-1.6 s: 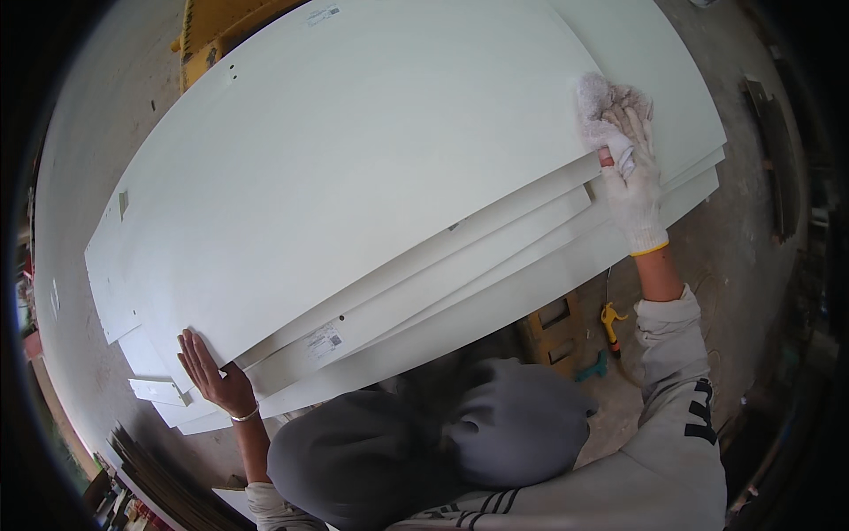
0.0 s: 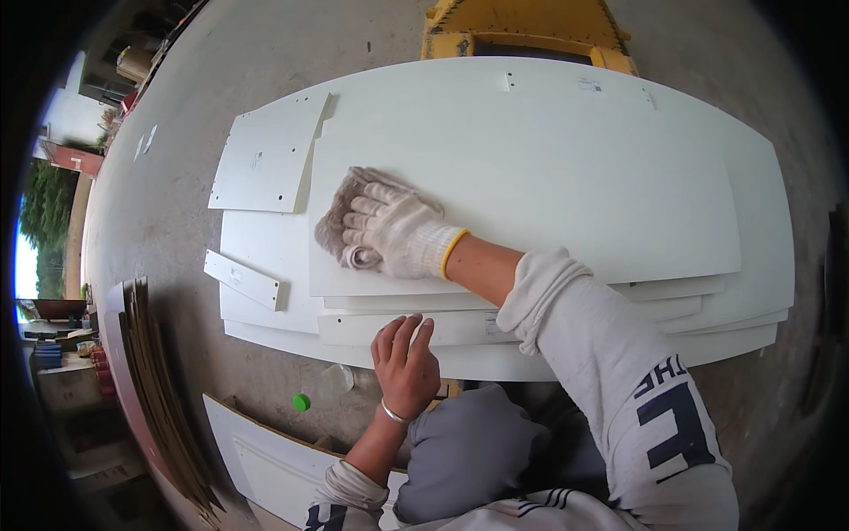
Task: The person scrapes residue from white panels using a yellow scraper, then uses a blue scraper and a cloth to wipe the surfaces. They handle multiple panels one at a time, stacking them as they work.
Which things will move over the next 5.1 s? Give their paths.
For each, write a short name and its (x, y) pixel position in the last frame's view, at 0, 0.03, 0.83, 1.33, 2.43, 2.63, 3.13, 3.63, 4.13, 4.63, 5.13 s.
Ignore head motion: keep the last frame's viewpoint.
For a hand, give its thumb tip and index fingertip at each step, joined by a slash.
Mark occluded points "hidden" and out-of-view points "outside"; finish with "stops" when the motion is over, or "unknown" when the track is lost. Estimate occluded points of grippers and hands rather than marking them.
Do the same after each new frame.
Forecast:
pinkish-grey cloth: (361, 216) (377, 187) (724, 298) (675, 227) (656, 233) stops
white rectangular panel: (531, 186) (531, 186) (518, 181) (491, 141) (301, 490) (357, 503) (373, 506) (351, 510) (347, 509) stops
left hand: (416, 354)/(425, 326) (416, 349)/(425, 319) (467, 267)/(479, 224) (410, 189)/(376, 182) outside outside outside outside (370, 477)/(349, 471) stops
right hand: (367, 260)/(348, 230) (384, 227)/(369, 195) (735, 293)/(736, 277) (655, 212)/(665, 206) (299, 461)/(299, 457) (344, 481)/(349, 474) (361, 497)/(358, 488) (359, 508)/(356, 500) (357, 516)/(348, 506) (301, 440)/(281, 427) (369, 310)/(350, 305)

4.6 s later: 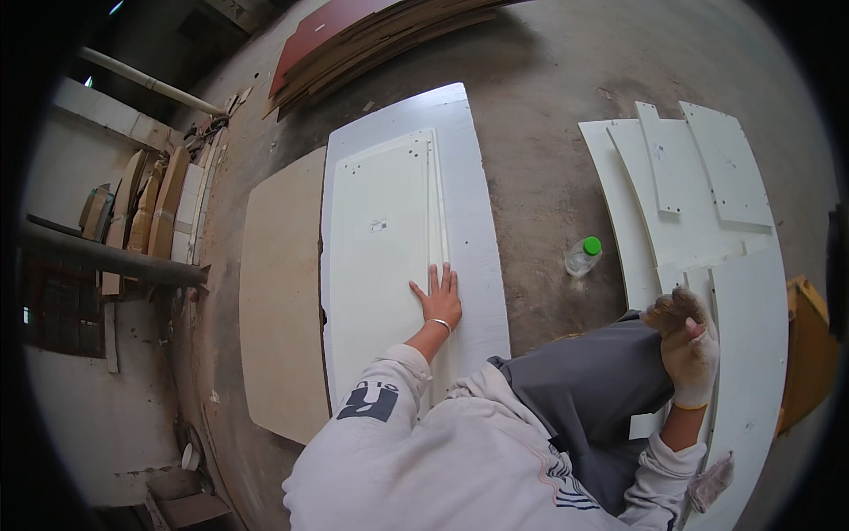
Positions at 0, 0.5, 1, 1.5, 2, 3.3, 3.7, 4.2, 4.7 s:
pinkish-grey cloth: (712, 482) (712, 482) (712, 482) (712, 482) hidden (718, 473) (718, 464) (706, 476) (724, 488)
left hand: (451, 295)/(451, 272) (455, 294)/(455, 271) (450, 295)/(422, 268) (439, 287)/(411, 262) (436, 291)/(411, 264) (593, 322)/(615, 315) (707, 359)/(724, 362) (702, 361)/(718, 385) (678, 376)/(702, 383)
right hand: (694, 324)/(680, 290) (712, 326)/(704, 304) (715, 369)/(709, 348) (693, 403)/(690, 387) (685, 385)/(668, 381) (698, 458)/(718, 470) (696, 462)/(714, 462) (691, 476)/(706, 472) (714, 492)/(719, 490)

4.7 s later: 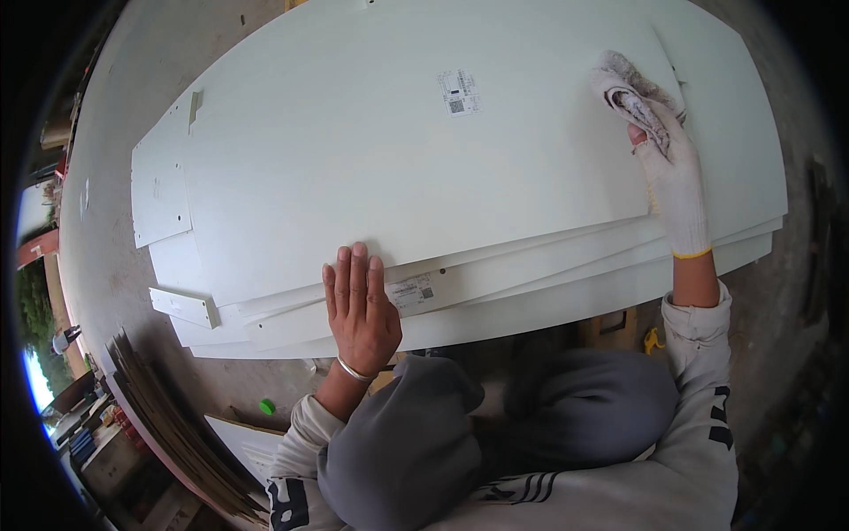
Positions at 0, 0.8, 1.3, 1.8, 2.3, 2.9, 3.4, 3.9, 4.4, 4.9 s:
pinkish-grey cloth: (634, 97) (582, 60) (582, 60) (582, 60) (582, 60) (582, 60) (582, 60) (582, 60) (582, 60) (609, 108)
teal-blue scraper: hidden (623, 388) (619, 384) (709, 312) (728, 213) (703, 218) (699, 137) (662, 37) (656, 38) (649, 26)
left hand: (373, 296)/(376, 254) (416, 283)/(440, 242) (424, 284)/(457, 250) (433, 291)/(458, 258) (396, 276)/(415, 230) (414, 246)/(467, 181) (410, 246)/(471, 188) unknown
right hand: (637, 126)/(636, 102) (673, 347)/(683, 339) (595, 379)/(604, 390) (684, 324)/(698, 310) (705, 245)/(707, 201) (677, 247)/(686, 218) (690, 166)/(687, 142) (665, 62)/(654, 48) (661, 62)/(650, 37) (655, 43)/(637, 22)

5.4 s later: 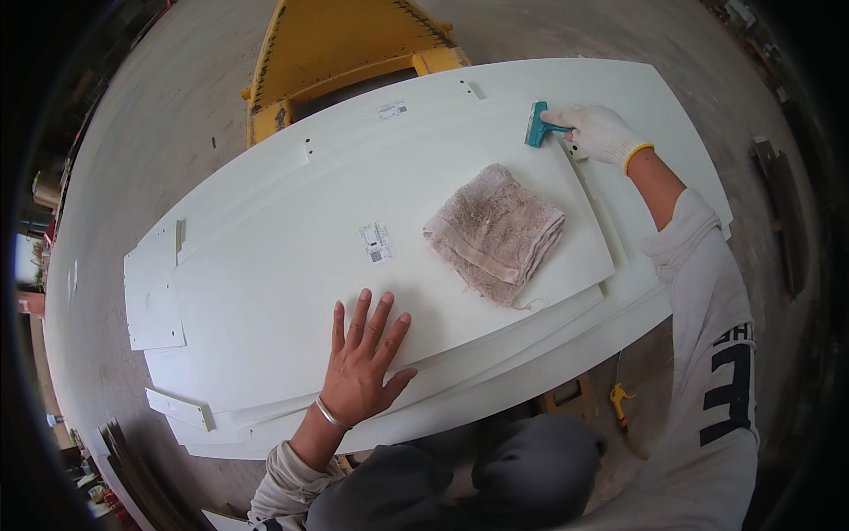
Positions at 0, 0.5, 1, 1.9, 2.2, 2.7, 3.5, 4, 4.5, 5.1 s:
teal-blue scraper: (541, 125) (525, 125) (532, 129) (354, 180) (467, 132) (519, 127) (354, 191) (531, 127) (476, 139) (507, 126)
left hand: (406, 375)/(407, 318) (347, 391)/(336, 348) (344, 391)/(333, 348) (353, 388)/(340, 347) (355, 387)/(341, 347) (356, 389)/(342, 348) (350, 389)/(338, 349) (339, 388)/(330, 353) stops
right hand: (573, 133)/(547, 118) (556, 129)/(528, 117) (564, 139)/(537, 124) (393, 166)/(365, 168) (499, 133)/(469, 122) (548, 132)/(522, 118) (392, 185)/(362, 183) (546, 132)/(534, 117) (501, 142)/(481, 134) (531, 125)/(511, 118)

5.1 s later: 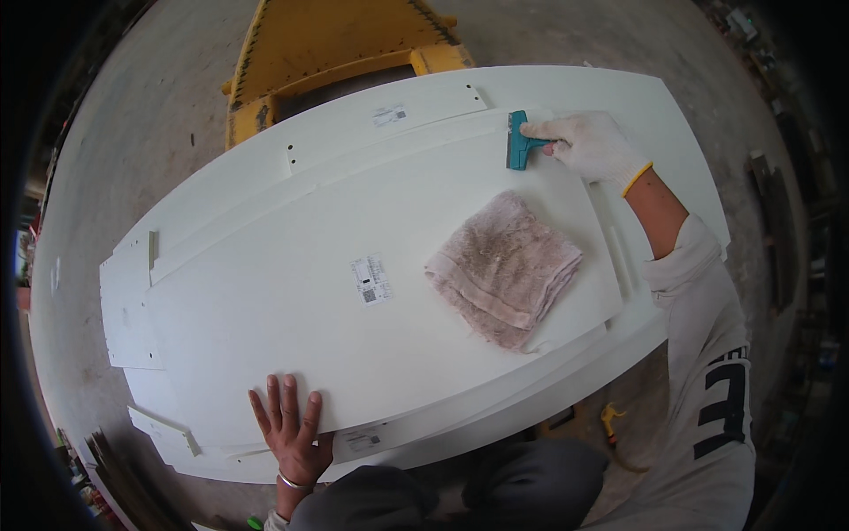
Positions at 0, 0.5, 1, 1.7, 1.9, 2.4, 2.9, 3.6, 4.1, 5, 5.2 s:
teal-blue scraper: (520, 141) (525, 143) (534, 147) (412, 169) (379, 183) (261, 227) (187, 271) (165, 296) (167, 284) (188, 371) (181, 355)
left hand: (326, 420)/(317, 391) (325, 421)/(317, 390) (323, 424)/(321, 391) (343, 422)/(336, 388) (347, 419)/(338, 385) (349, 414)/(340, 381) (348, 412)/(341, 377) (342, 413)/(338, 378) (339, 417)/(339, 383) (343, 417)/(345, 384) (345, 415)/(346, 381)
right hand: (547, 142)/(525, 132) (557, 148)/(534, 134) (565, 153)/(539, 135) (448, 166)/(420, 153) (407, 177)/(382, 166) (278, 214)/(265, 211) (196, 256)/(188, 254) (173, 266)/(164, 280) (170, 253)/(160, 275) (178, 347)/(179, 358) (176, 331)/(171, 347)

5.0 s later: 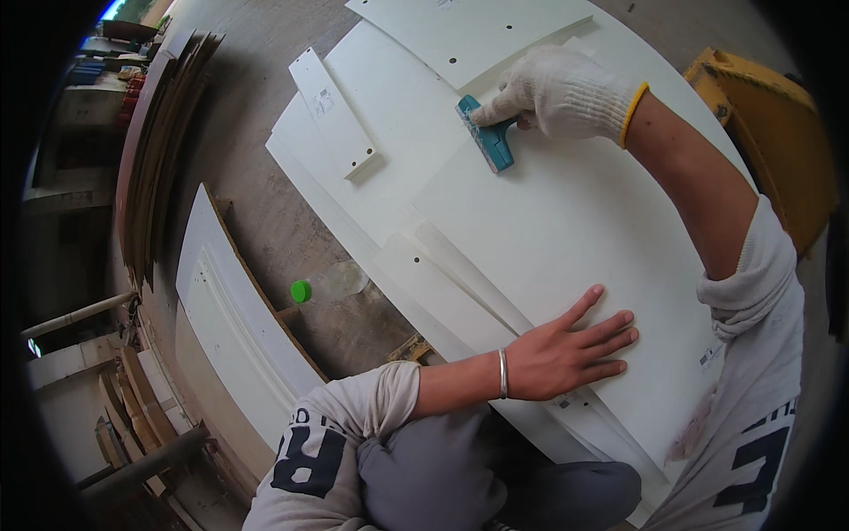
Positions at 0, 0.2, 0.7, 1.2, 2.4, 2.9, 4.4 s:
teal-blue scraper: (488, 134) (516, 122) (583, 60) (535, 107) (423, 212) (394, 259) (703, 424)
left hand: (588, 376)/(621, 364) (591, 377)/(624, 363) (590, 377)/(624, 364) (590, 377)/(620, 363) (592, 371)/(623, 361) (581, 366)/(614, 353) (542, 380)/(593, 372)
right hand: (520, 112)/(495, 113) (551, 109)/(519, 103) (621, 58)/(583, 49) (563, 94)/(527, 86) (462, 188)/(428, 188) (443, 245)/(412, 235) (702, 451)/(717, 420)

